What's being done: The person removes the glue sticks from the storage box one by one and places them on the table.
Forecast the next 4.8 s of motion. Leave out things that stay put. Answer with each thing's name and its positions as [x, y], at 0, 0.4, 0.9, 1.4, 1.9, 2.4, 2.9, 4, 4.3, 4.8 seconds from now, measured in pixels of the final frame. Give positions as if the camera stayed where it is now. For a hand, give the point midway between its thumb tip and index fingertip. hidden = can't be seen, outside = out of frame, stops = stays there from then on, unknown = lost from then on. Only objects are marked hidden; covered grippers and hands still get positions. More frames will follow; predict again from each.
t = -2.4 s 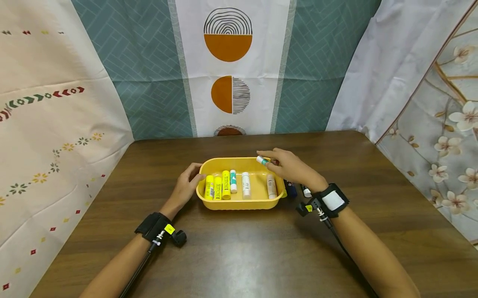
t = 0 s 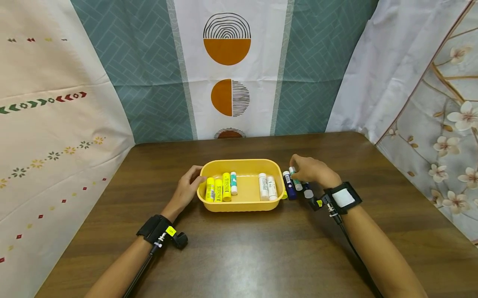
white and green glue stick: [295, 178] [297, 185] stops
white glue stick: [264, 185] [264, 185] [264, 185] [264, 185] [264, 185] [264, 185] [263, 185] [265, 183] [267, 180] [275, 170]
right hand: [289, 173] [290, 174] [287, 171] [278, 162] [266, 166] [260, 178] [255, 185] [255, 183] [257, 178] [266, 170]

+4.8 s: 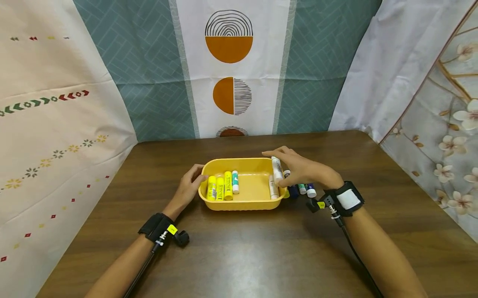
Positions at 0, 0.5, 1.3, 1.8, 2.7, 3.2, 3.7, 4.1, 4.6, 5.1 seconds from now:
white glue stick: [277, 170] [281, 171] [289, 172] [291, 175] [296, 180] [297, 180] [301, 183] stops
dark blue glue stick with white base: [311, 190] [311, 190] [311, 190] [311, 190] [311, 190] [316, 191] [336, 188] [357, 184] [391, 178] [391, 178]
right hand: [268, 169] [272, 169] [280, 172] [283, 175] [287, 178] [288, 177] [286, 171] [285, 168] [283, 165] [276, 158]

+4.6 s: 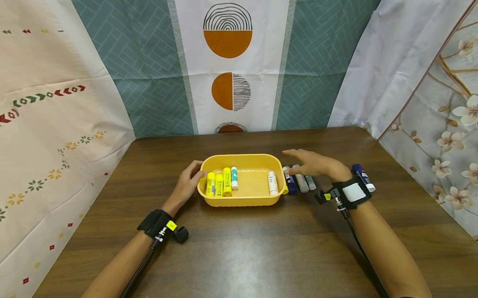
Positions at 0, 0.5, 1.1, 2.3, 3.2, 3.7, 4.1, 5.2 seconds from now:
yellow glue stick: [211, 184] [211, 184] [211, 184] [211, 184] [211, 184] [210, 179] [209, 174] [177, 177]
dark blue glue stick with printed label: [290, 180] [290, 180] [291, 183] [303, 177] [383, 189] stops
left hand: [204, 168] [204, 168] [203, 168] [202, 165] [208, 187] [211, 181] [210, 176] [177, 177]
right hand: [283, 161] [276, 154] [266, 148] [263, 158] [263, 162] stops

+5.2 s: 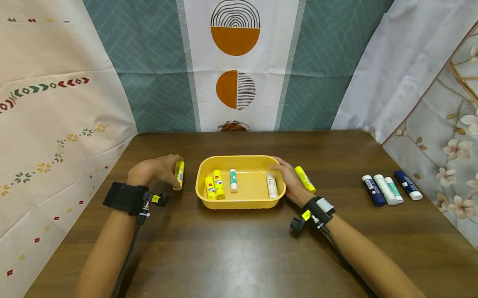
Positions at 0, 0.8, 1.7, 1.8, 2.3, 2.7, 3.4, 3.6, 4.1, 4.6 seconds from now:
yellow glue stick: [179, 175] [180, 190] hidden hidden hidden hidden hidden hidden hidden hidden
yellow glue stick: [219, 184] [219, 184] [219, 184] [219, 184] [219, 184] [216, 194] [217, 194] [218, 196] [215, 190] [214, 183]
left hand: [179, 174] [212, 172] [218, 189] [218, 189] [217, 189] [220, 188] [218, 190] [218, 192] [215, 186] [212, 181]

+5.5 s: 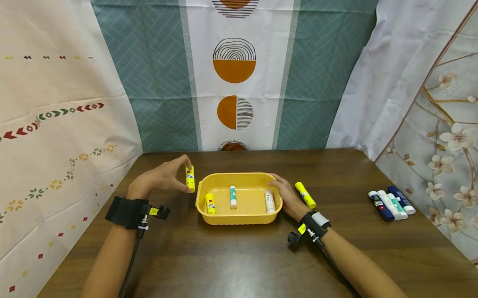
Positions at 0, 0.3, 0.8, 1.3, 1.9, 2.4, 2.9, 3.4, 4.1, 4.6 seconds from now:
yellow glue stick: [190, 178] [189, 181] [186, 188] [185, 192] [192, 188] stops
yellow glue stick: [211, 203] [211, 203] [211, 203] [211, 203] [211, 203] [211, 203] [214, 204] [213, 203] [214, 196] [212, 191]
left hand: [188, 180] [186, 184] [183, 189] [185, 192] [196, 165] [224, 192] [217, 207] [214, 209] [216, 203] [215, 198]

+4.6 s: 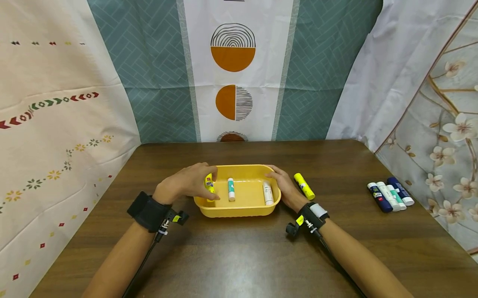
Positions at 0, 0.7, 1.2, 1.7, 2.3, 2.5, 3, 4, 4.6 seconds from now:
yellow glue stick: [210, 184] [188, 170] [177, 176] [176, 178] [171, 186] [169, 187] [176, 186] stops
left hand: [213, 191] [193, 176] [181, 180] [182, 182] [179, 186] [180, 185] [180, 185] [190, 176] [211, 174]

